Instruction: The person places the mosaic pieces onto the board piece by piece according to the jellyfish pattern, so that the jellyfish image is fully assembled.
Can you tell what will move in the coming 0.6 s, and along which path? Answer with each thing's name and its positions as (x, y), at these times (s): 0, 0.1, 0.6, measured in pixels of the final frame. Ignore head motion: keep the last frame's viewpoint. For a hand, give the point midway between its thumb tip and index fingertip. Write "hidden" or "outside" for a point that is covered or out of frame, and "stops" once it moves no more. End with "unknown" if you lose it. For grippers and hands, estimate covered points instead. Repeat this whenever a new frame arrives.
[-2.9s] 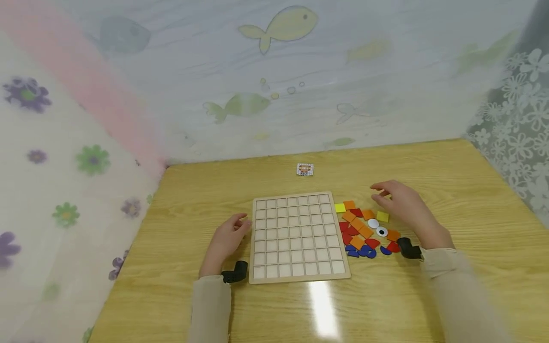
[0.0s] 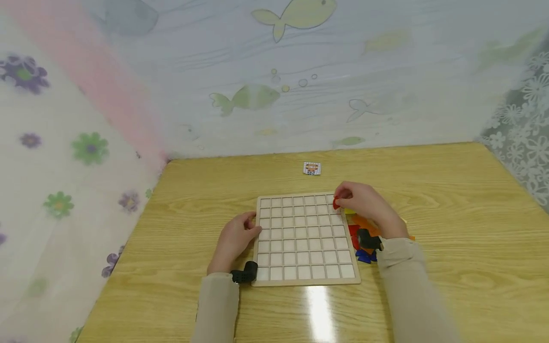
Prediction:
red quarter-circle tile: (336, 203) (324, 205) (295, 207)
right hand: (331, 200) (322, 200) (294, 204)

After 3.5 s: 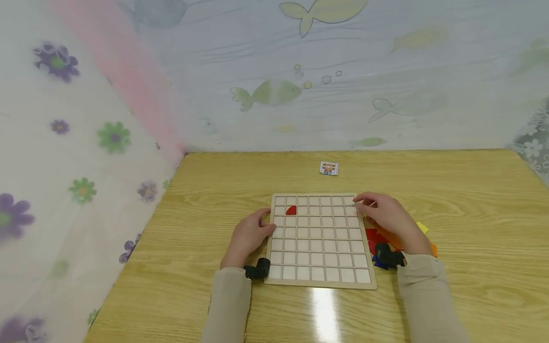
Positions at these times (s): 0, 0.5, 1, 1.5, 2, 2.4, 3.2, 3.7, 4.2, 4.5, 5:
orange square tile: (378, 211) (378, 211) (379, 210) (374, 200) (362, 202) (359, 200) (307, 205) (303, 210) stops
right hand: (353, 205) (371, 209) (373, 211) (366, 198) (355, 198) (351, 197) (304, 201) (301, 206) (306, 207) (333, 208) (373, 217)

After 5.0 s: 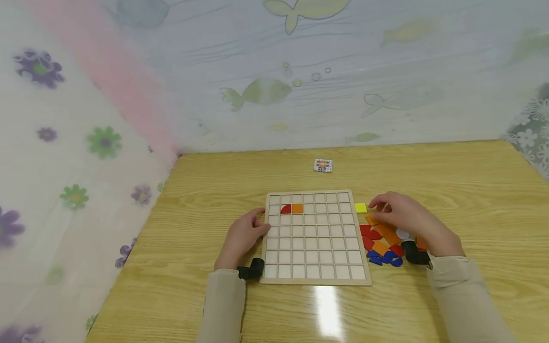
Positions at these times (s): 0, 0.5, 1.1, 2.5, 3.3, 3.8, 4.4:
orange square tile: (372, 219) (374, 220) (375, 218) (334, 207) (312, 207) stops
right hand: (366, 214) (369, 220) (369, 218) (326, 204) (309, 205) stops

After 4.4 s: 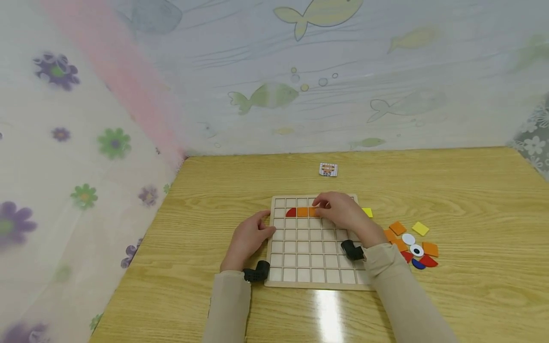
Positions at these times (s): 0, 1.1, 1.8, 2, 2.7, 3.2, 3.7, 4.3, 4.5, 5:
orange square tile: (398, 229) hidden (400, 227) (400, 227) (399, 224) (379, 214) (351, 214) (328, 211) stops
right hand: (311, 208) (363, 219) (394, 228) (394, 229) (390, 226) (372, 215) (347, 210) (326, 207) stops

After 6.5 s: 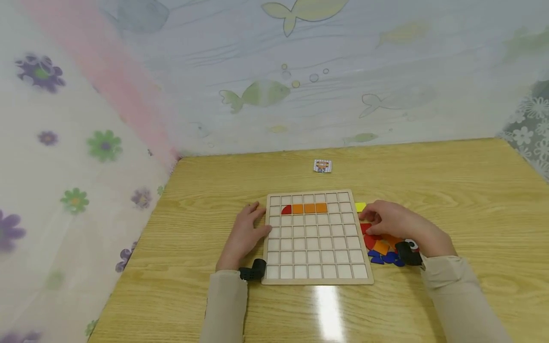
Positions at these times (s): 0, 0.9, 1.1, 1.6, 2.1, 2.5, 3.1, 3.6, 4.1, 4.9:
red quarter-circle tile: (365, 228) (366, 226) (367, 225) (364, 205) (351, 196) (348, 194) (336, 203) (332, 206) stops
right hand: (359, 226) (360, 227) (361, 226) (355, 209) (345, 198) (341, 197) (330, 205) (328, 204) (328, 203) (352, 200)

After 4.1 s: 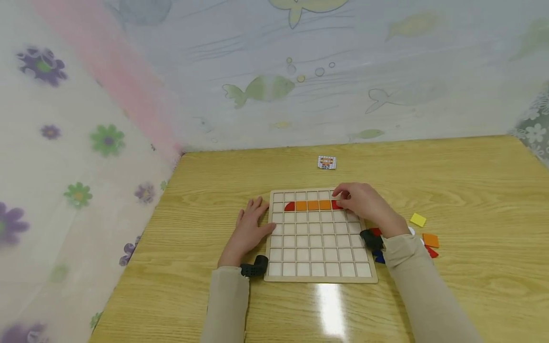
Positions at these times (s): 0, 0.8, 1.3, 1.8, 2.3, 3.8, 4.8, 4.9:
yellow square tile: (366, 205) (366, 205) (365, 204) (365, 198) (338, 200) (289, 217) stops
right hand: (333, 200) (357, 197) (362, 204) (361, 196) (333, 197) (287, 213) (299, 217) (305, 218)

